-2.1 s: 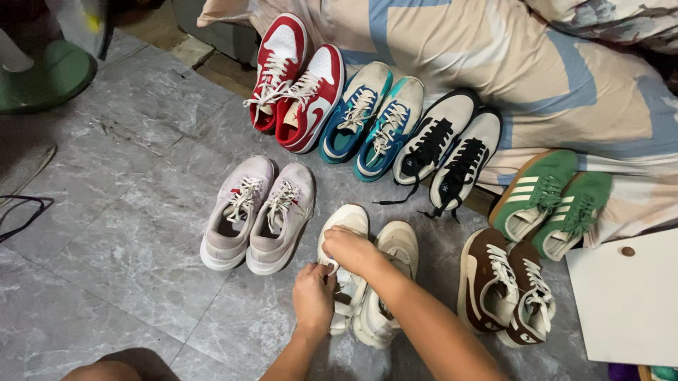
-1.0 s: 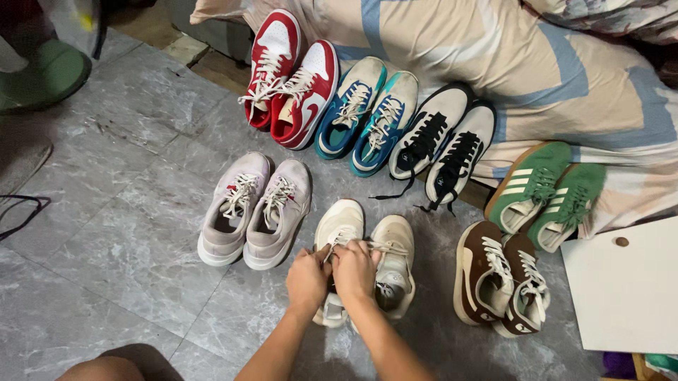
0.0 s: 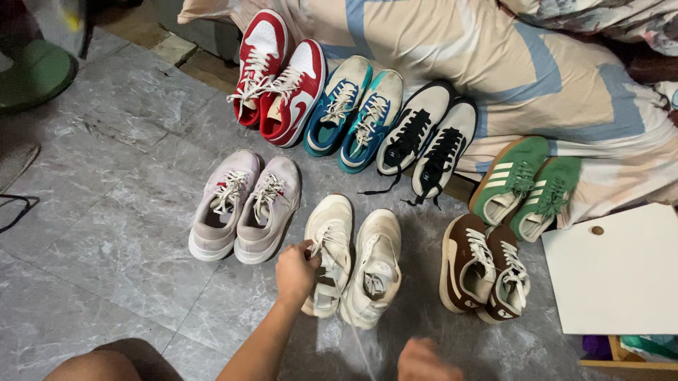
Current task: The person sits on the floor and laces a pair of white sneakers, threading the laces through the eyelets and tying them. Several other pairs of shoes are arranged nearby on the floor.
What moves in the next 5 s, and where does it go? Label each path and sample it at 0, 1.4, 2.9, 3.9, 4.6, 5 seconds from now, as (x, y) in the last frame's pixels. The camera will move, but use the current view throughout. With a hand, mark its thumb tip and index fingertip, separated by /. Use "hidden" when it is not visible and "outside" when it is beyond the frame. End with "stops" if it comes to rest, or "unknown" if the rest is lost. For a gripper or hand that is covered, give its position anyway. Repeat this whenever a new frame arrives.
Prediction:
white sneaker: (327, 254) (326, 252) (329, 277) (327, 252) stops
white shoelace: (337, 282) (329, 239) (389, 211) (334, 220) (317, 244) (312, 253)
left hand: (315, 258)/(310, 241) (314, 266)/(327, 250) (430, 152)/(413, 26) (315, 262)/(305, 247) (310, 261)/(309, 252) (312, 262)/(307, 253)
right hand: (377, 378)/(383, 378) (335, 263)/(337, 259) (447, 127)/(442, 123) (366, 194)/(361, 188) (322, 241)/(315, 237) (311, 246)/(312, 246)

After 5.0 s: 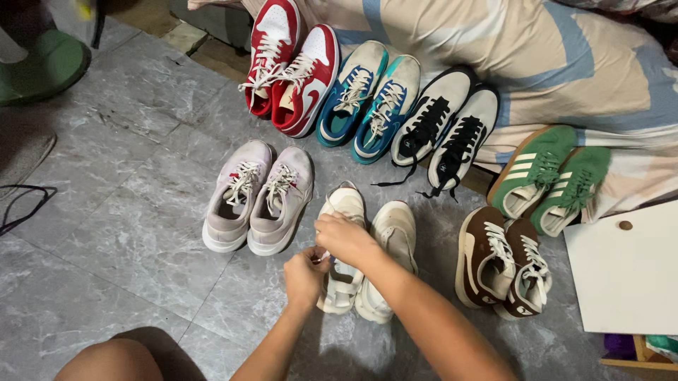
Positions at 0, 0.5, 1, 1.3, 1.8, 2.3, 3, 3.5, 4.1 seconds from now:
white shoelace: (326, 252) (328, 234) (339, 240) (344, 244) (402, 262) (340, 235) (339, 215) (368, 251) (362, 263)
left hand: (327, 261)/(321, 251) (329, 259)/(316, 239) (328, 257)/(325, 247) (327, 259)/(325, 248) (329, 259)/(326, 245) (332, 252)/(333, 243) (347, 152)/(350, 161) (378, 210)/(373, 212) (365, 230)/(359, 230)
right hand: (325, 245)/(327, 245) (340, 247)/(322, 238) (339, 258)/(337, 251) (357, 269)/(359, 267) (508, 279)/(506, 270) (346, 262)/(347, 256) (356, 276)/(370, 253) (389, 242)/(392, 223) (377, 250)/(373, 228)

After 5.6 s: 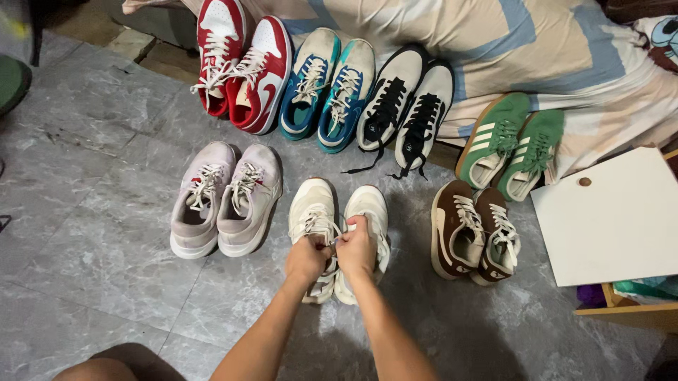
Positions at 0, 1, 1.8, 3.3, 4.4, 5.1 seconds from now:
white shoelace: (321, 231) (317, 232) (335, 228) (322, 233) (315, 243) (312, 240)
left hand: (332, 249)/(325, 246) (325, 246)/(321, 242) (326, 265)/(330, 260) (317, 250)/(317, 250) (297, 247)/(307, 231) (286, 239)/(302, 231)
right hand: (340, 239)/(350, 223) (337, 247)/(353, 207) (339, 248)/(360, 225) (329, 245)/(335, 240) (323, 224)/(320, 216) (323, 229)/(324, 226)

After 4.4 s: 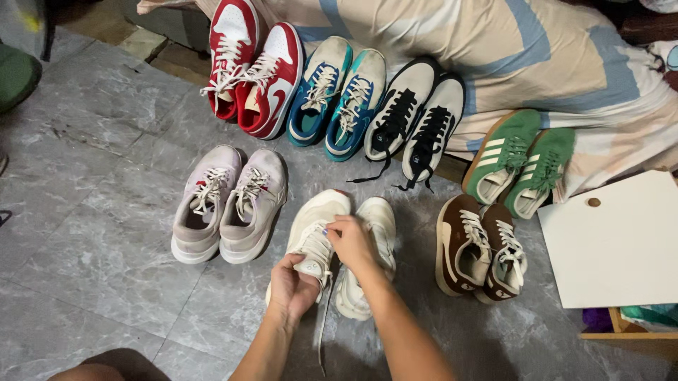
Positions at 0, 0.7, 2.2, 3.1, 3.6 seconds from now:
white sneaker: (312, 248) (312, 244) (313, 245) (323, 215) (318, 220)
white shoelace: (321, 252) (318, 250) (317, 251) (333, 239) (333, 239)
left hand: (302, 256)/(313, 240) (292, 247)/(309, 239) (287, 249)/(311, 239) (321, 210)/(325, 213) (313, 256)/(319, 243)
right hand: (329, 233)/(326, 224) (330, 239)/(331, 235) (333, 253)/(323, 235) (340, 236)/(345, 218) (381, 269)/(398, 261)

